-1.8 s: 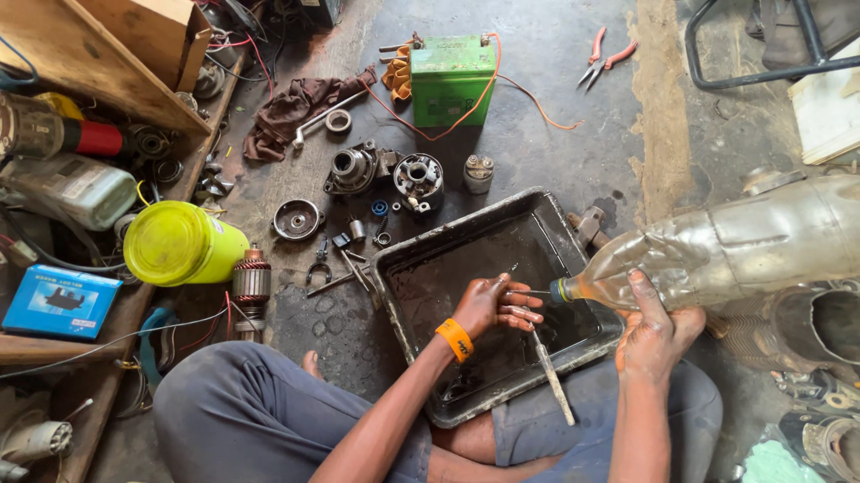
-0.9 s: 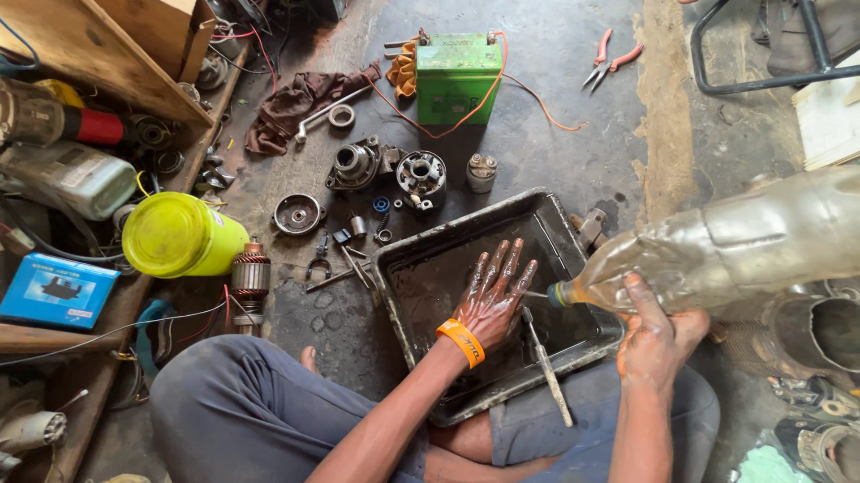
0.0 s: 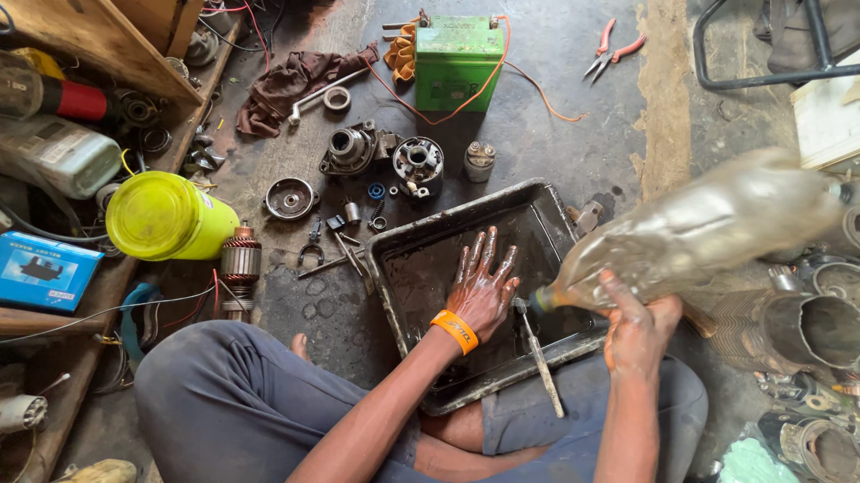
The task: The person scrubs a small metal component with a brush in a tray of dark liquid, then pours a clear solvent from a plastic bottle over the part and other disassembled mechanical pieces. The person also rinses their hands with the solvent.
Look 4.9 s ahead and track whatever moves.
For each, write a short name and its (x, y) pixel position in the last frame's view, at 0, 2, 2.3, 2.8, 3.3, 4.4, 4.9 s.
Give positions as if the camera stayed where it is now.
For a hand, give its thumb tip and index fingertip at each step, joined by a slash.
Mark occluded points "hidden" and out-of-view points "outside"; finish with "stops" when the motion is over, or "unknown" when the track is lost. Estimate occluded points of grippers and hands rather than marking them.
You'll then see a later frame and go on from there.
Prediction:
clear plastic bottle with blue cap: (692, 235) (638, 239) (652, 232) (668, 266) (672, 275) (674, 262) (671, 265)
copper-wound motor armature: (241, 263) (241, 263) (241, 263) (241, 263) hidden (255, 271) (282, 268)
left hand: (515, 283)/(513, 247) (483, 247)/(484, 263) (520, 277)/(512, 271) (567, 305)/(568, 298) unknown
right hand: (604, 275)/(626, 258) (637, 252)/(620, 243) (647, 249)/(624, 233) (680, 283)/(665, 272) (682, 293)/(660, 274) (699, 270)/(666, 256) (707, 267)/(664, 250)

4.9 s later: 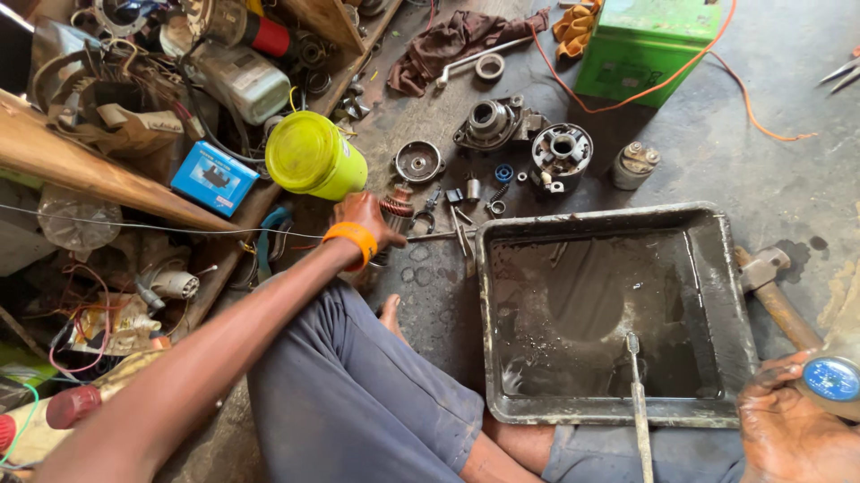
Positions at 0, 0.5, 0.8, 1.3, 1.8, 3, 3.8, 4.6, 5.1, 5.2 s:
clear plastic bottle with blue cap: (841, 369) (827, 345) (784, 339) (807, 347) (830, 349) outside outside outside outside outside
copper-wound motor armature: (387, 223) (626, 72) outside outside hidden hidden hidden hidden hidden hidden
left hand: (403, 242)/(386, 214) (730, 122)/(681, 59) outside outside (742, 266)/(729, 237) (609, 298)/(616, 309) (596, 310)/(595, 294) (610, 327)/(642, 286) (639, 351)/(659, 297) (638, 353)/(657, 298)
right hand: outside/(838, 348) (840, 372)/(821, 335) (781, 355)/(769, 329) (798, 363)/(783, 338) (825, 372)/(803, 339) (805, 397)/outside (783, 404)/(847, 376) (782, 382)/(822, 362) (846, 388)/outside (825, 383)/outside

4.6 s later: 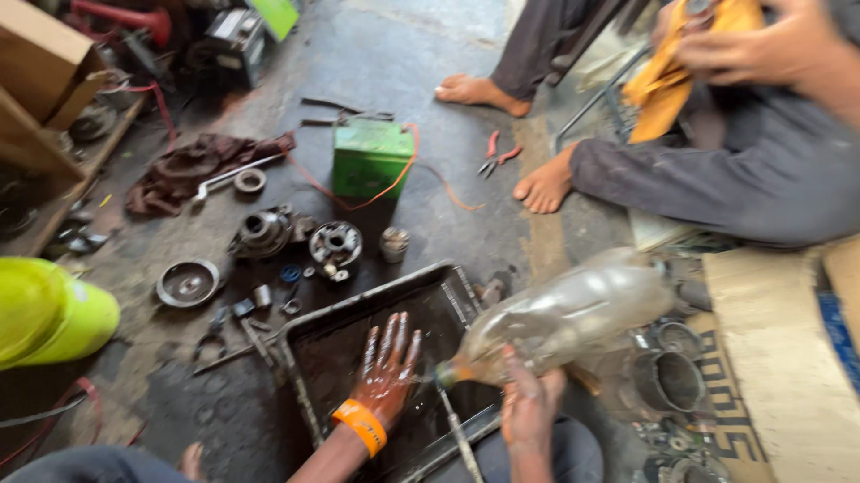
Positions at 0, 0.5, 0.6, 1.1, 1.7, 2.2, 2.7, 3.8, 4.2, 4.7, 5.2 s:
clear plastic bottle with blue cap: (564, 317) (564, 323) (560, 316) (545, 316) (551, 313) (567, 323) (579, 323) (538, 322) stops
left hand: (409, 373)/(417, 329) (434, 381)/(431, 333) (434, 383)/(430, 334) (432, 386)/(428, 336) (437, 388)/(427, 334) (438, 390)/(425, 335) (438, 386)/(424, 335) (421, 343)/(394, 360) (413, 353)/(385, 352) (402, 345)/(374, 354) (400, 330)/(373, 349)
right hand: (507, 357)/(520, 335) (532, 345)/(554, 323) (523, 346)/(541, 324) (501, 345)/(525, 320) (504, 338)/(523, 325) (519, 333)/(541, 323) (526, 337)/(541, 327) (537, 335)/(521, 322) (535, 336)/(519, 321) stops

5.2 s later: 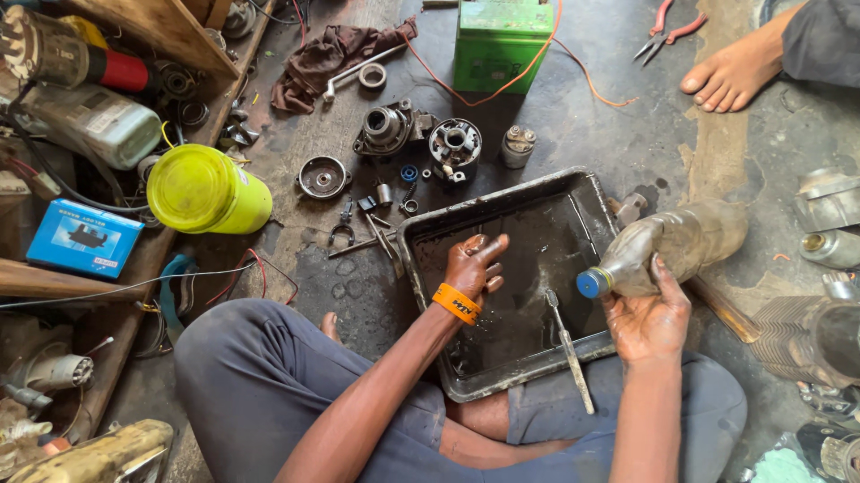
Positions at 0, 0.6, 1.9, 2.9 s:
clear plastic bottle with blue cap: (669, 247) (727, 255) (672, 273) (743, 276)
left hand: (504, 239)/(475, 255) (492, 240)/(524, 238) (518, 277)/(525, 234) (522, 278)/(517, 230)
right hand: (662, 262)/(644, 245) (664, 273)/(703, 249) (641, 291)/(706, 251) (720, 276)/(790, 281)

